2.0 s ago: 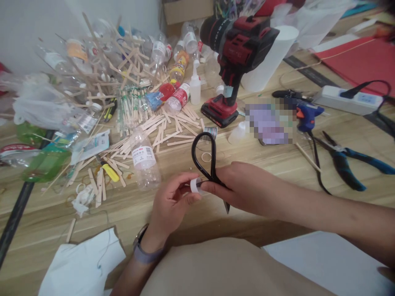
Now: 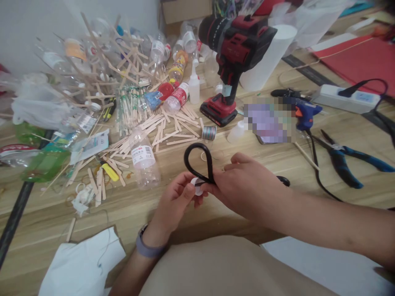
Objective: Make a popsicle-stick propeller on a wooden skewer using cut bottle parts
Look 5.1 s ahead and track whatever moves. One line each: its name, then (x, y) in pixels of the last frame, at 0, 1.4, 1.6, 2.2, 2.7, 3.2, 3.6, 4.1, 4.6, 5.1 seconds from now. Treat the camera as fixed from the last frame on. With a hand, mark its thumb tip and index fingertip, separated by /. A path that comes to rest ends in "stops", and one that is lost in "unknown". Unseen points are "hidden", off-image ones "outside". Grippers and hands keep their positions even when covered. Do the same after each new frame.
black scissors: (212, 180) (210, 175) (207, 182) (210, 177) (206, 179) (203, 181) (198, 179) (204, 172) (208, 175) (211, 180)
white bottle cap: (197, 186) (186, 181) (186, 180) (188, 182) (190, 183) (190, 182) (191, 182) (189, 180) (186, 181) (184, 184)
left hand: (194, 182)/(201, 184) (179, 175)/(191, 176) (178, 169)/(194, 177) (184, 169)/(189, 188) (186, 170)/(192, 189) (187, 171)/(194, 182) (191, 175)/(191, 180) (190, 178)/(188, 177) (186, 186)/(182, 177) (199, 193)/(178, 186)
right hand: (211, 183)/(217, 187) (203, 170)/(213, 174) (209, 167)/(213, 174) (212, 161)/(218, 169) (210, 166)/(215, 170) (207, 173)/(215, 174) (220, 170)/(218, 179) (202, 176)/(218, 185) (199, 186)/(232, 195) (189, 195)/(228, 203)

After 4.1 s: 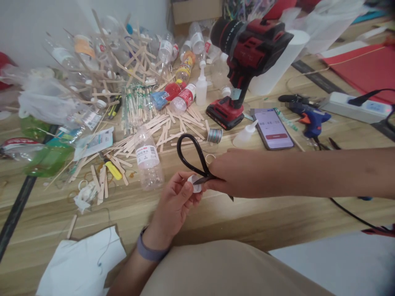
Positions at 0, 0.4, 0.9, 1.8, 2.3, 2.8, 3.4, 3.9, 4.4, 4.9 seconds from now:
black scissors: (210, 176) (215, 180) (218, 185) (214, 185) (212, 185) (212, 186) (211, 189) (204, 187) (223, 179) (222, 178)
white bottle cap: (195, 183) (192, 184) (190, 188) (188, 187) (192, 187) (194, 188) (197, 188) (195, 182) (186, 179) (191, 179)
left hand: (197, 182)/(193, 179) (194, 190)/(188, 180) (205, 198)/(184, 189) (181, 188)/(193, 180) (184, 176)/(197, 185) (193, 173)/(196, 190) (194, 173)/(200, 189) (193, 179)/(195, 184) (191, 184)/(183, 172) (191, 183)/(191, 171)
right hand: (208, 180)/(224, 190) (205, 191)/(241, 202) (196, 200)/(236, 209) unknown

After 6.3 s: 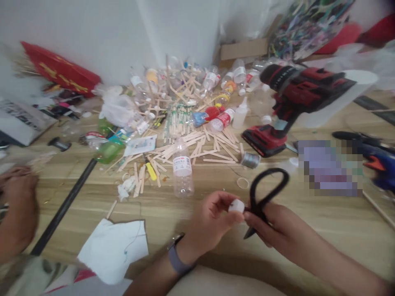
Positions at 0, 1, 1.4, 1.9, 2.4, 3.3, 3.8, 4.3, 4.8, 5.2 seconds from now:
black scissors: (258, 211) (274, 200) (273, 208) (254, 213) (247, 211) (258, 203) (272, 199) (277, 201) (277, 212) (267, 222)
white bottle cap: (236, 207) (214, 196) (217, 195) (220, 197) (226, 199) (220, 191) (221, 201) (221, 201) hidden hidden
clear uncapped bottle with red and white label: (182, 168) (182, 168) (182, 168) (182, 168) (182, 168) (182, 168) (182, 168) (194, 173) (221, 203) (214, 208)
left hand: (245, 213)/(237, 202) (210, 193)/(213, 196) (211, 192)/(218, 184) (219, 195)/(225, 190) (235, 206)/(225, 193) (224, 194)/(220, 188) (218, 188)/(214, 192) (201, 184)/(184, 157) (215, 227)/(217, 181) (214, 220)/(211, 182)
right hand: (238, 210)/(258, 231) (249, 200)/(265, 229) (249, 205)/(259, 226) (248, 201)/(249, 213) (252, 201)/(250, 212) (238, 204)/(262, 230) (256, 201)/(273, 231) (258, 201)/(271, 230) (253, 214)/(239, 175) (243, 222)/(228, 184)

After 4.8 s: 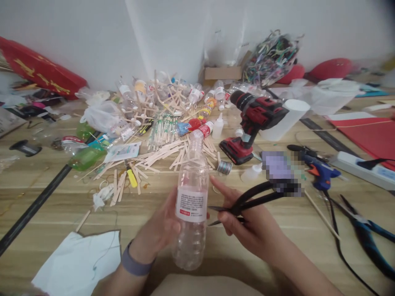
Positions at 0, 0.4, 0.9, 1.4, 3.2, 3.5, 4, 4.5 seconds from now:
black scissors: (236, 210) (227, 218) (239, 206) (230, 196) (226, 193) (232, 188) (236, 204) (222, 206)
clear uncapped bottle with red and white label: (192, 204) (188, 210) (188, 214) (189, 214) (191, 214) (192, 213) (189, 196) (184, 186)
left hand: (184, 225)/(191, 185) (185, 220)/(188, 186) (198, 220)/(187, 184) (200, 217)/(187, 186) (204, 220)/(193, 187) (206, 218)/(186, 184) (203, 217)/(178, 177) (131, 202)/(171, 174)
right hand: (218, 213)/(209, 179) (210, 220)/(199, 187) (234, 196)/(234, 201) (235, 186)/(237, 195) (237, 186)/(236, 193) (221, 191)/(237, 202) (214, 201)/(237, 234) (204, 210)/(213, 215)

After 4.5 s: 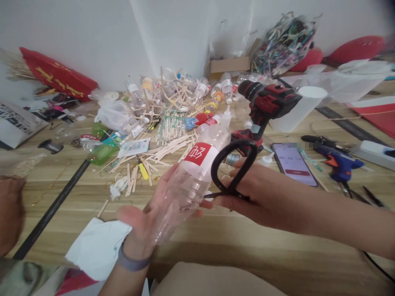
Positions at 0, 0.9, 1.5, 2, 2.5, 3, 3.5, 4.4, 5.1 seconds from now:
black scissors: (231, 192) (228, 185) (231, 193) (229, 184) (230, 183) (227, 177) (232, 182) (235, 188) (235, 184)
clear uncapped bottle with red and white label: (193, 173) (195, 171) (195, 166) (185, 176) (188, 223) (190, 218) (190, 218) (185, 210) (186, 211)
left hand: (147, 183)/(181, 164) (194, 179)/(198, 175) (196, 184)/(197, 168) (188, 201)/(202, 188) (193, 181)/(215, 188) (200, 182)/(199, 159) (203, 186)/(201, 158) (189, 186)/(194, 150) (190, 190)/(193, 152)
right hand: (213, 194)/(223, 200) (222, 186)/(231, 192) (210, 189)/(228, 217) (221, 184)/(235, 192) (236, 170)/(239, 181) (226, 178)/(226, 181) (221, 182)/(233, 193) (213, 181)/(233, 213) (222, 182)/(222, 188)

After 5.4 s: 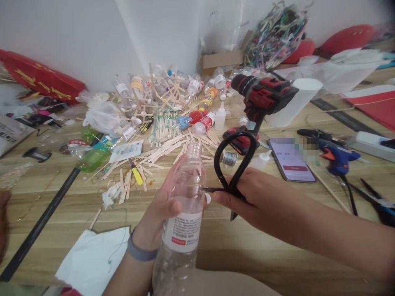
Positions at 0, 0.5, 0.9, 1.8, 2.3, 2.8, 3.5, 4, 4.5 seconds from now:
black scissors: (231, 190) (233, 193) (235, 194) (232, 189) (236, 197) (235, 197) (231, 203) (228, 199) (231, 200)
clear uncapped bottle with red and white label: (182, 225) (189, 213) (191, 213) (192, 218) (194, 211) (184, 201) (193, 209) (190, 209) (188, 210)
left hand: (186, 204)/(186, 153) (199, 213)/(182, 156) (200, 218)/(179, 158) (195, 210)/(185, 158) (206, 220)/(177, 162) (205, 228)/(183, 167) (185, 195)/(194, 188) unknown
right hand: (215, 190)/(224, 199) (202, 197)/(239, 213) (200, 201)/(241, 216) (204, 195)/(231, 209) (204, 198)/(250, 226) (200, 212)/(237, 216) (211, 215)/(240, 207) (208, 208)/(232, 198) (204, 207)/(226, 199)

